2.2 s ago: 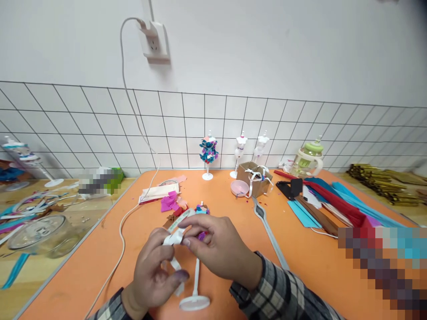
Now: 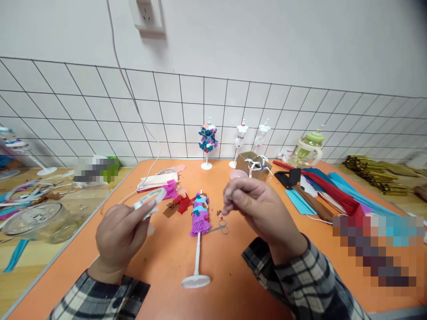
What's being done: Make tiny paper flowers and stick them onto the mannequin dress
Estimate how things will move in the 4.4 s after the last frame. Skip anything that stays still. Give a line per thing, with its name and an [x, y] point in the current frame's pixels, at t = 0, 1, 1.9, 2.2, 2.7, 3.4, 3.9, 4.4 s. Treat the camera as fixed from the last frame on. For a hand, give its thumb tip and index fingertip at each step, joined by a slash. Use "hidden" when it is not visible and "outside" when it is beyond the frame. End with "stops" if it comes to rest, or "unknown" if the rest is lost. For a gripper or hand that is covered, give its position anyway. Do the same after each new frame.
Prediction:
white tape roll: [149, 201] [153, 224] stops
tiny red paper flower: [221, 216] hidden [203, 220] hidden hidden hidden hidden hidden
left hand: [149, 210]/[158, 199] [203, 227]/[193, 210] [204, 234]/[203, 220] [196, 213]/[200, 219] [199, 221]/[200, 224] [202, 220]/[203, 228] [205, 223]/[206, 226] [208, 220]/[204, 227]
right hand: [229, 191]/[220, 198] [222, 221]/[216, 209] [211, 235]/[203, 226] [212, 230]/[202, 223] [214, 230]/[202, 226] [217, 230]/[202, 225] stops

